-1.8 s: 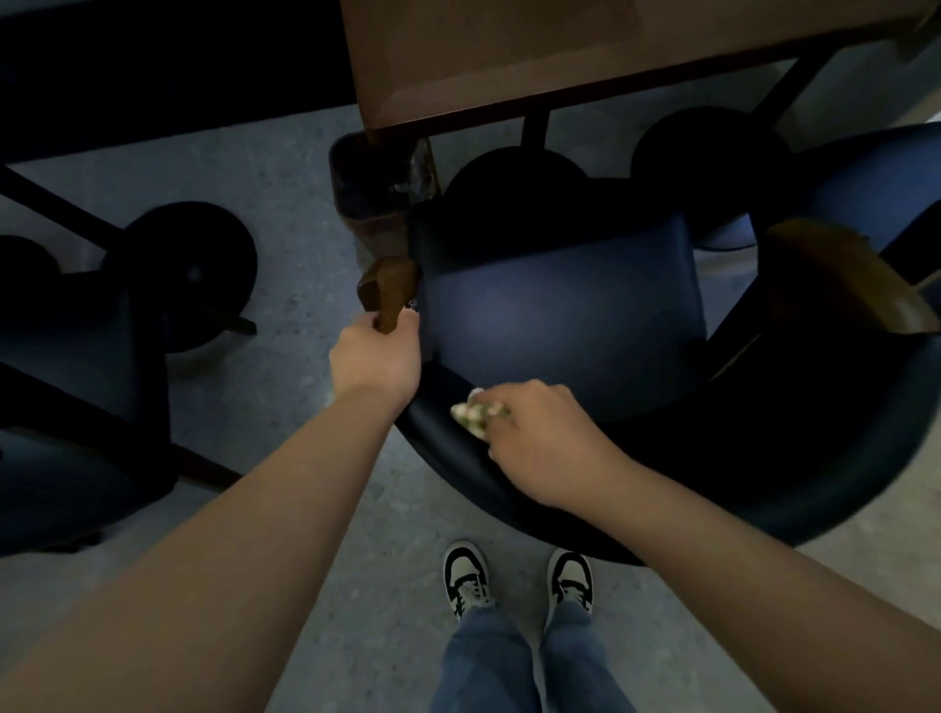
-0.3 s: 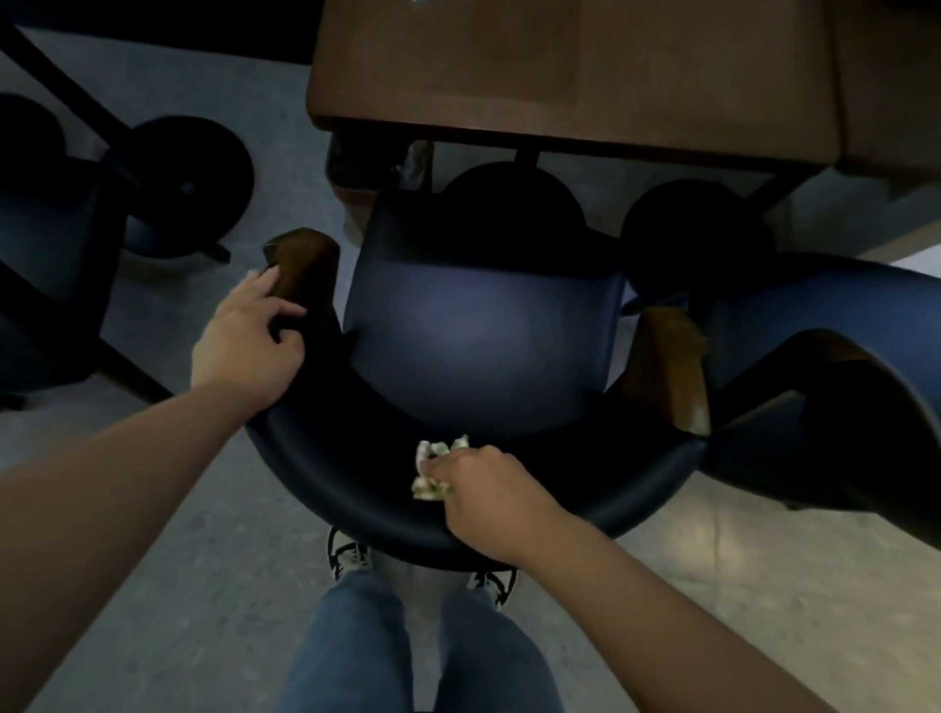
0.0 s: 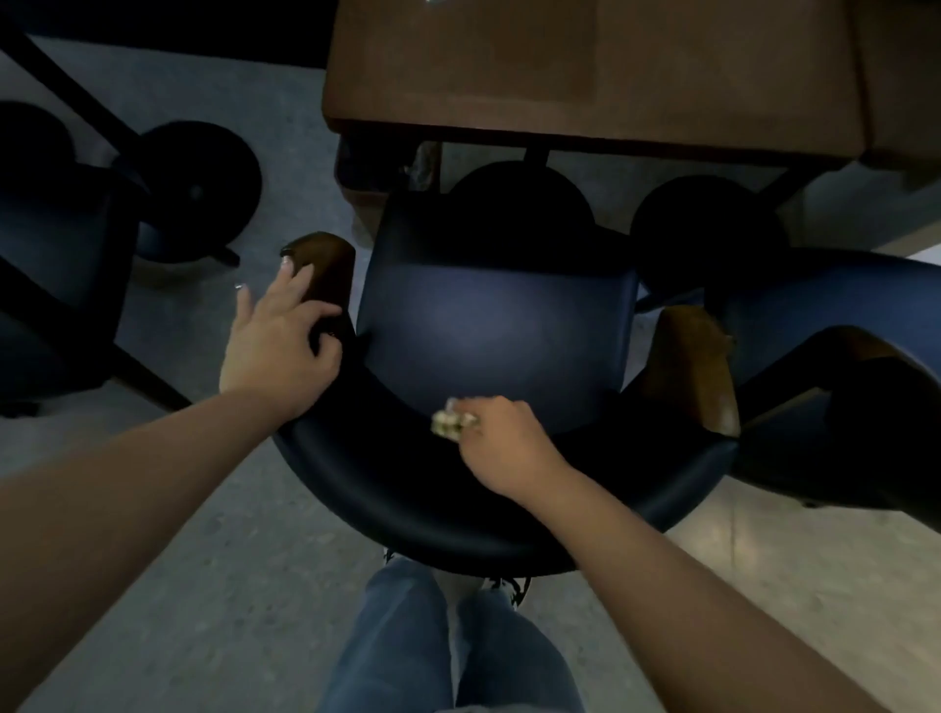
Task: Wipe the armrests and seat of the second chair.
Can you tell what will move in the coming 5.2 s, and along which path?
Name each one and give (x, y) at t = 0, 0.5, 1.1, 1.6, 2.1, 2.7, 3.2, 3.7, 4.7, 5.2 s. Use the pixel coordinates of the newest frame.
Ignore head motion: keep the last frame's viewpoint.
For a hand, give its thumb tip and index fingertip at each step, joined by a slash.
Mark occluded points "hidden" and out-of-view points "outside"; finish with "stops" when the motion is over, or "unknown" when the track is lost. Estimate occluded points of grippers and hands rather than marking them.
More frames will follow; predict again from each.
checkered beige cloth: (451, 422) (478, 466) (637, 412) (384, 435) (359, 387) (529, 446) (597, 404) (410, 388) (367, 393) (597, 422)
left hand: (330, 336)/(339, 313) (343, 352)/(354, 350) (345, 350)/(352, 352) (343, 346)/(351, 346) (341, 345)/(351, 322) (346, 349)/(356, 339) (346, 348)/(354, 337) (345, 346)/(354, 335) (345, 347)/(353, 337) (349, 349)/(353, 343)
right hand: (477, 428)/(454, 420) (502, 481)/(464, 464) (635, 416)/(639, 416) (375, 437)/(385, 447) (364, 409)/(352, 404) (552, 456)/(518, 453) (599, 404)/(608, 398) (410, 381)/(416, 395) (371, 409)/(348, 400) (605, 428)/(612, 423)

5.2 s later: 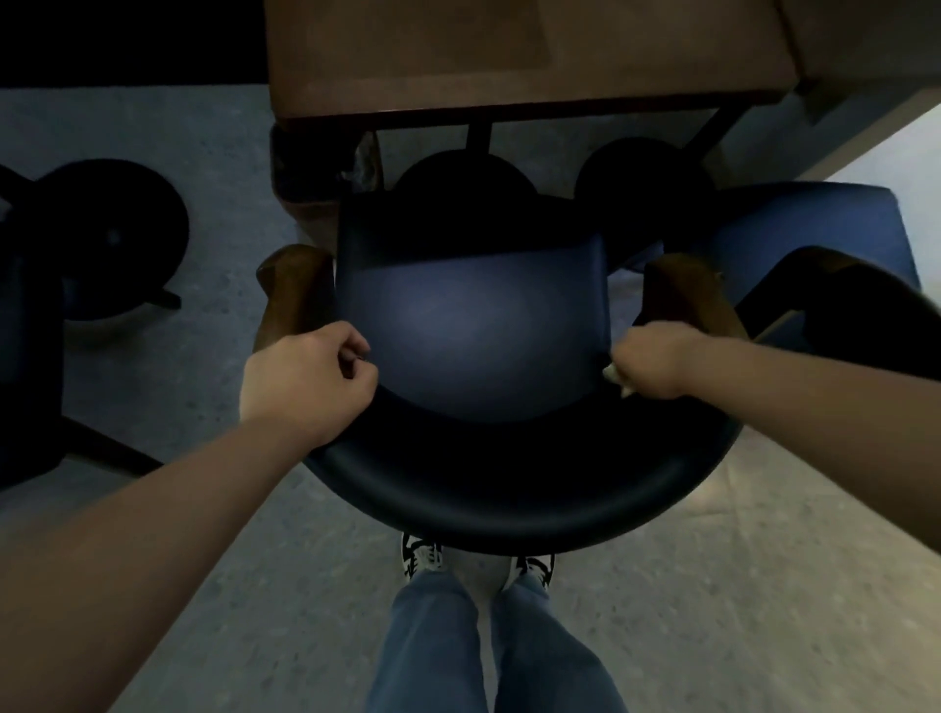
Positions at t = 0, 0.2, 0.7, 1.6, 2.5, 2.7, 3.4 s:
checkered beige cloth: (616, 378) (656, 322) (415, 388) (276, 247) (300, 242) (270, 253) (245, 374)
left hand: (363, 355)/(365, 348) (362, 352)/(365, 345) (266, 328)/(240, 295) (242, 320)/(254, 302) (267, 324)/(297, 333) (249, 325)/(288, 330) (144, 350)/(200, 321)
right hand: (627, 381)/(630, 376) (639, 371)/(646, 371) (409, 380)/(405, 409) (267, 239)/(269, 256) (303, 251)/(292, 241) (274, 267)/(264, 265) (250, 396)/(261, 412)

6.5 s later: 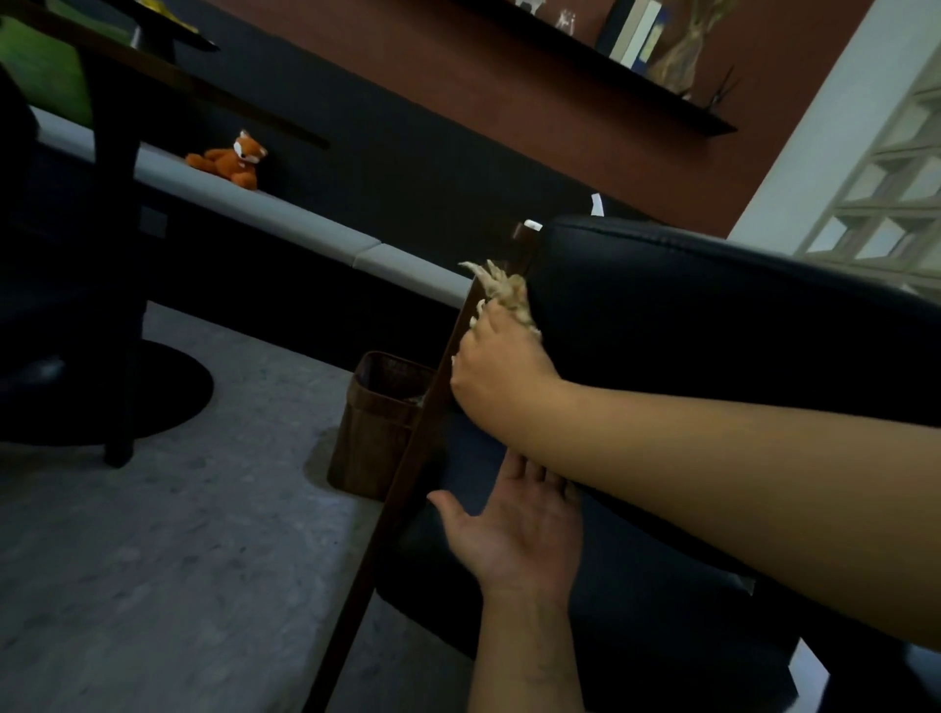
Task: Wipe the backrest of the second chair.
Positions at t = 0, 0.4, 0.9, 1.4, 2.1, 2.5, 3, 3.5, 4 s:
checkered beige cloth: (501, 295) (549, 399) (561, 341) (667, 241) (646, 333) (623, 423) (634, 448) outside outside
right hand: (472, 377)/(474, 347) (555, 474)/(529, 434) (552, 410)/(544, 382) (643, 322)/(626, 286) (641, 398)/(618, 363) (641, 475)/(611, 450) (643, 496)/(617, 470) (917, 433)/(916, 358) outside

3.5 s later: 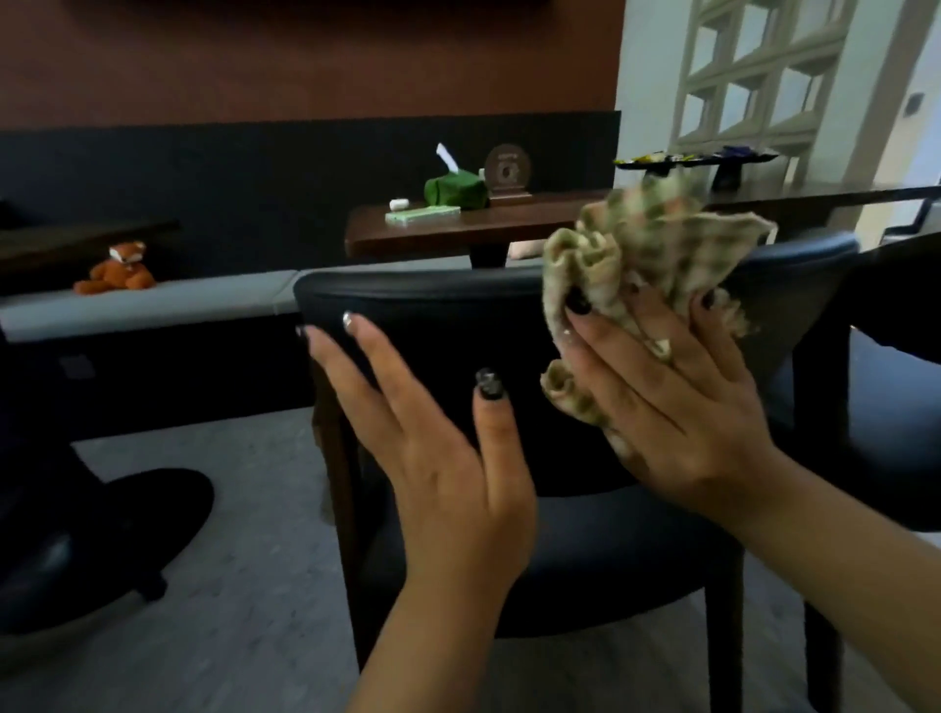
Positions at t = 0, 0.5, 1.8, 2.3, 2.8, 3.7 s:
checkered beige cloth: (640, 279) (843, 280) (749, 370) (798, 331) (749, 407) (789, 381)
left hand: (488, 378)/(358, 321) (770, 246)/(683, 300) (900, 249)/(820, 251) (908, 239)/(826, 243) (907, 243)/(824, 252) (863, 260)/(732, 258)
right hand: (601, 375)/(572, 315) (750, 331)/(821, 278) (761, 356)/(739, 356) (830, 300)/(813, 284) (772, 382)/(751, 372) (804, 371)/(804, 355)

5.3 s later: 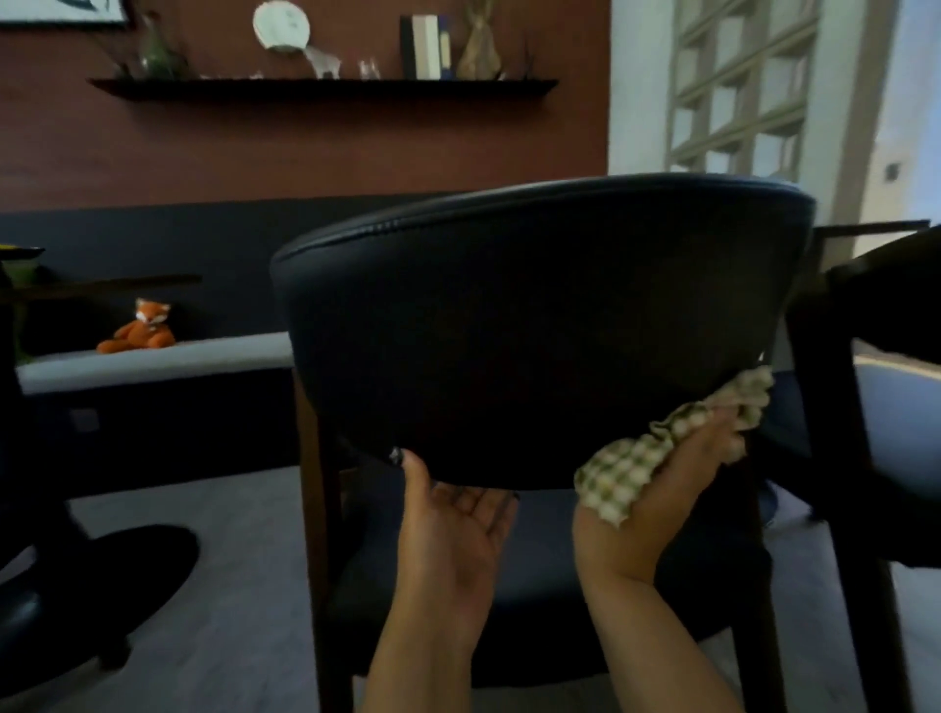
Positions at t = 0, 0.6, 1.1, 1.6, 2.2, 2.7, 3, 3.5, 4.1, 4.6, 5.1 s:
checkered beige cloth: (665, 444) (390, 420) (626, 401) (764, 316) (646, 255) (472, 227) (373, 211) (737, 180) (479, 311) (398, 209) (339, 273)
left hand: (408, 440)/(473, 443) (366, 483)/(466, 457) (433, 446)/(486, 441) (441, 443)/(496, 438) (439, 443)/(498, 430) unknown
right hand: (593, 447)/(688, 410) (398, 478)/(374, 433) (659, 450)/(618, 420) (764, 299)/(808, 269) (575, 294)/(584, 221) unknown

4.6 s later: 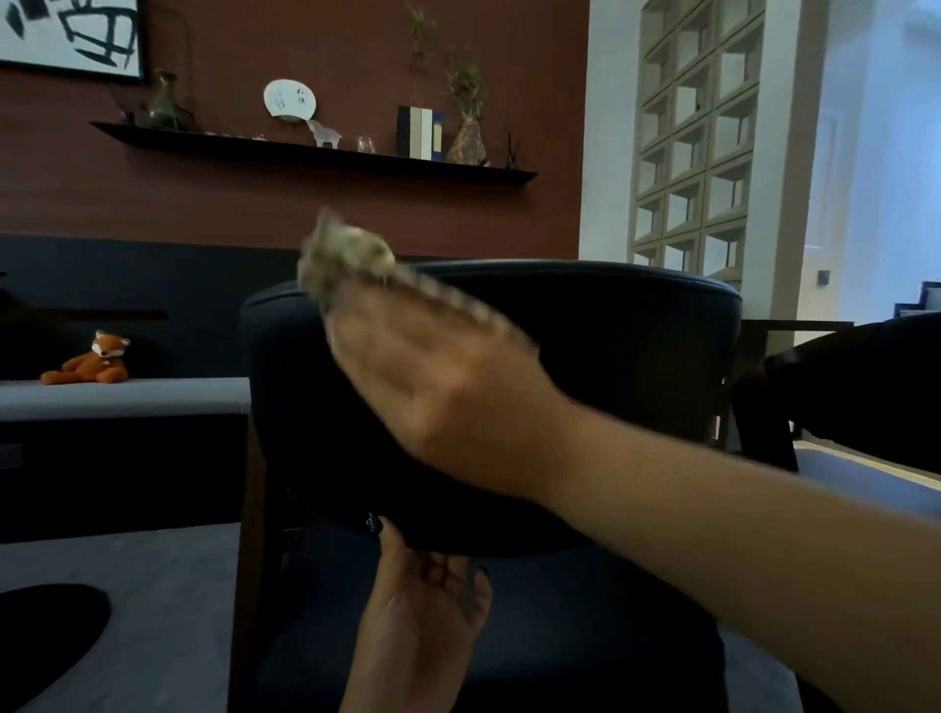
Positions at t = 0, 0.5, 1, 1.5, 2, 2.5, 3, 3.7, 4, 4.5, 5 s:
checkered beige cloth: (368, 269) (304, 323) (560, 256) (449, 624) (317, 632) (392, 644) (632, 605) (610, 643) outside outside outside
left hand: (379, 503)/(432, 490) (357, 545)/(440, 518) (356, 542)/(442, 518) (220, 579)/(289, 558) outside/(189, 678) (284, 626)/(301, 611) (446, 680)/(450, 631) outside/(230, 709) outside outside outside
right hand: (381, 345)/(356, 313) (354, 358)/(333, 332) (529, 340)/(501, 285) (439, 671)/(434, 592) (250, 676)/(259, 636) (400, 712)/(370, 673) (686, 672)/(639, 616) (585, 712)/(594, 626) outside outside outside

